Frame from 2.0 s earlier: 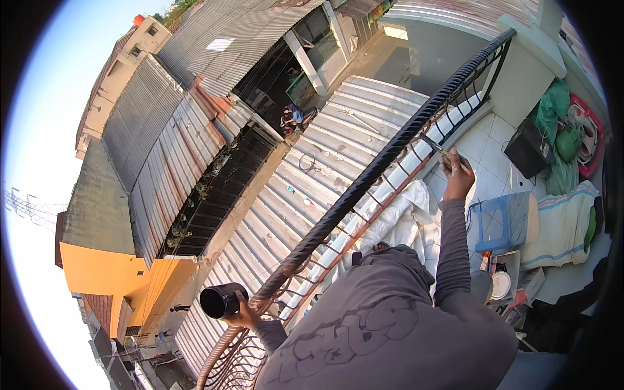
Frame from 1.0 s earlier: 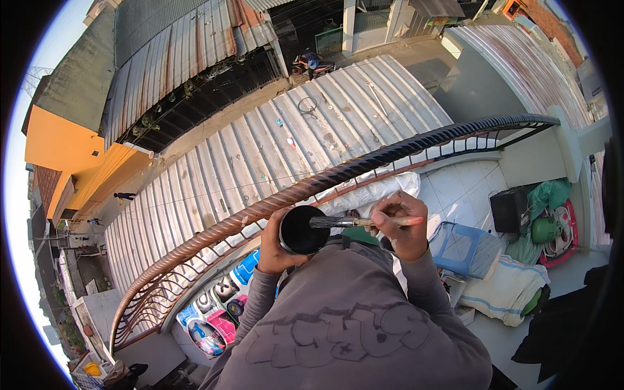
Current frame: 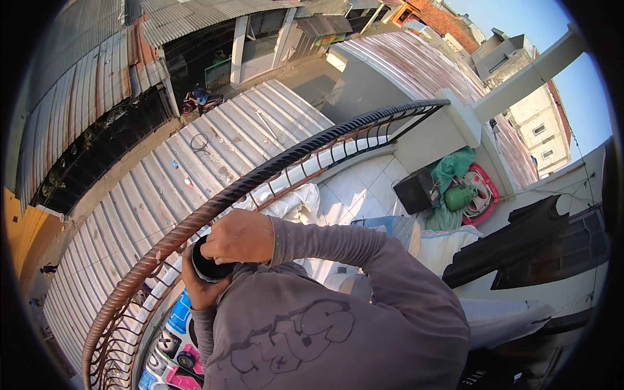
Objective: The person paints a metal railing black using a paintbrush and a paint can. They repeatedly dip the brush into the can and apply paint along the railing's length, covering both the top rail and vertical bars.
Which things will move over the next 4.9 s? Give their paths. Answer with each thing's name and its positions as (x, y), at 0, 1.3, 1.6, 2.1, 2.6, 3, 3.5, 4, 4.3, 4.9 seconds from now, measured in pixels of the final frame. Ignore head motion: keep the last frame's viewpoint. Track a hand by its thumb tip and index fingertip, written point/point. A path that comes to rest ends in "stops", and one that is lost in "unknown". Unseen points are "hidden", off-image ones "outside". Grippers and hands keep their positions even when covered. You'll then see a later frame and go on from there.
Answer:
black paint can: (210, 259) (207, 263) (195, 252) (192, 248) (184, 248) (188, 248) (196, 259) (194, 262) (193, 263) (190, 266)
paintbrush with orange-tipped handle: hidden (221, 237) (223, 215) (224, 213) (213, 206) (220, 209) (217, 236) (213, 242) (211, 243) (208, 247)
left hand: (228, 274)/(196, 245) (222, 280)/(185, 253) (214, 268)/(173, 245) (214, 262)/(172, 245) (206, 259)/(164, 245) (209, 260)/(165, 245) (217, 272)/(176, 252) stops
right hand: (217, 261)/(214, 252) (230, 225)/(235, 216) (233, 206)/(234, 200) (228, 203)/(233, 202) (217, 195)/(221, 191) (220, 200)/(225, 198) (224, 228)/(227, 223) (223, 232)/(227, 230) (221, 235)/(222, 230) (215, 242)/(217, 237)

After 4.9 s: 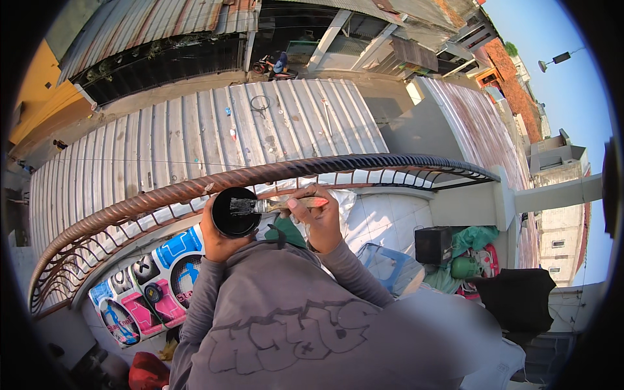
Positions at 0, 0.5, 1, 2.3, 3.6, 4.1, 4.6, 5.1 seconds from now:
black paint can: (236, 213) (240, 210) (237, 210) (245, 195) (189, 165) (185, 170) (187, 171) (187, 177)
paintbrush with orange-tipped handle: (277, 205) (280, 205) (278, 202) (289, 189) (308, 147) (330, 166) (337, 173) (366, 159)
left hand: (255, 231)/(225, 194) (254, 229)/(222, 193) (250, 229)/(220, 192) (257, 216)/(226, 180) (212, 181)/(177, 158) (210, 183)/(176, 167) (211, 185)/(177, 168) (211, 188)/(175, 171)
right hand: (288, 203)/(289, 199) (296, 200)/(298, 200) (293, 199)/(297, 200) (309, 187)/(312, 185) (311, 143)/(318, 142) (331, 165)/(338, 162) (336, 174)/(340, 170) (367, 144)/(372, 146)

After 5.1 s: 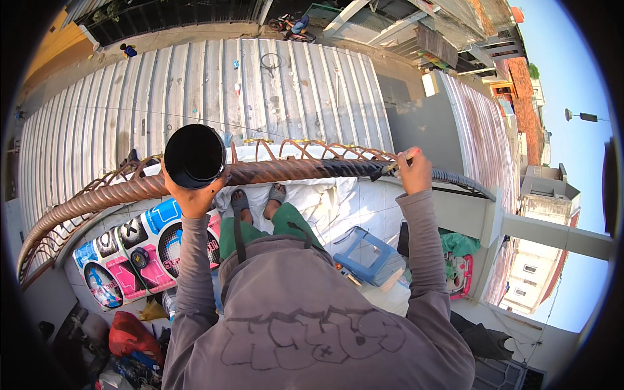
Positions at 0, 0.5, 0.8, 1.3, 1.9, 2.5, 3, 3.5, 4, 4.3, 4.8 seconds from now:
black paint can: (195, 157) (194, 166) (192, 170) (189, 171) (189, 164) (182, 153) (179, 148) (171, 150) (162, 218) (174, 242) (195, 257)
paintbrush with orange-tipped handle: (392, 167) (374, 143) (370, 150) (383, 159) (370, 188) (315, 197) (316, 198) (328, 197) (356, 196) (381, 197) (377, 215)
left hand: (222, 173)/(180, 148) (218, 182)/(198, 167) (218, 187)/(206, 175) (213, 185)/(201, 173) (209, 172)/(186, 158) (198, 157)/(165, 139) (195, 150)/(161, 133) (188, 148)/(151, 137) (172, 206)/(129, 204) (186, 229)/(141, 225) (203, 242)/(162, 238)
right hand: (396, 152)/(400, 155) (372, 140)/(376, 146) (364, 156)/(373, 156) (381, 168)/(385, 169) (360, 195)/(366, 196) (301, 206)/(308, 205) (298, 207)/(305, 206) (308, 202)/(317, 204) (332, 194)/(339, 194) (360, 196)/(364, 196) (362, 210)/(365, 206)

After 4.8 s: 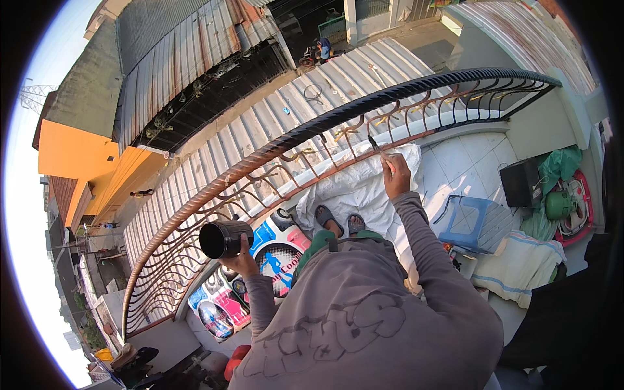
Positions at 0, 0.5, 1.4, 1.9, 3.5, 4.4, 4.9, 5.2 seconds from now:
black paint can: (225, 239) (249, 266) (263, 251) stops
paintbrush with orange-tipped handle: (381, 154) (316, 206) (265, 239) stops
left hand: (242, 234)/(213, 238) (272, 255)/(255, 267) (291, 243)/(273, 257) (294, 255)/(295, 277) outside unknown
right hand: (382, 161)/(383, 155) (340, 196)/(341, 195) (273, 228)/(280, 228) (287, 237)/(293, 234) (402, 178)/(386, 189) (362, 176)/(352, 189) (246, 166)/(257, 180) (250, 170)/(259, 167)

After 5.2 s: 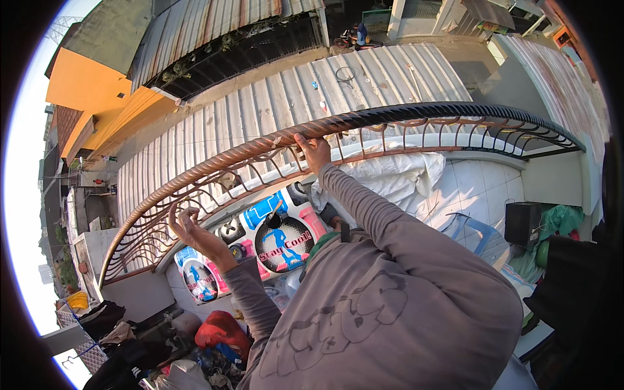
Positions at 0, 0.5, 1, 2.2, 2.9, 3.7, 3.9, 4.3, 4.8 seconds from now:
left hand: (180, 215)/(173, 203) (276, 158)/(257, 126) (276, 156)/(258, 131) (268, 145)/(257, 125) (336, 181)/(337, 176) (403, 183)/(408, 159) (411, 186)/(415, 159) (423, 211)/(426, 170) (426, 227)/(439, 183)
right hand: (294, 137)/(301, 137) (300, 148)/(307, 141) (310, 150)/(315, 148) (294, 177)/(294, 172) (358, 170)/(365, 160) (402, 160)/(407, 146) (408, 160)/(408, 146) (429, 165)/(424, 145) (452, 177)/(442, 153)

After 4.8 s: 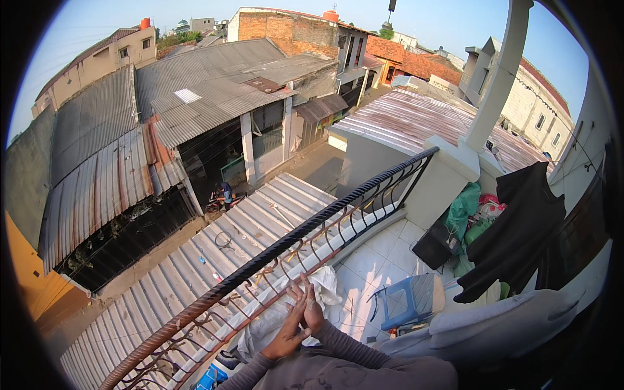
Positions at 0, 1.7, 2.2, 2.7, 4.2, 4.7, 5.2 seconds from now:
left hand: (312, 332)/(304, 299) outside (272, 342)/(271, 327) (244, 355)/(256, 349) (209, 368)/(177, 388) (241, 378)/(174, 373) (245, 379)/(174, 369)
right hand: (314, 287)/(302, 274) (286, 295)/(254, 304) (257, 336)/(253, 299) (284, 310)/(281, 312) outside/(227, 384) (247, 383)/(237, 375) (250, 385)/(242, 376)

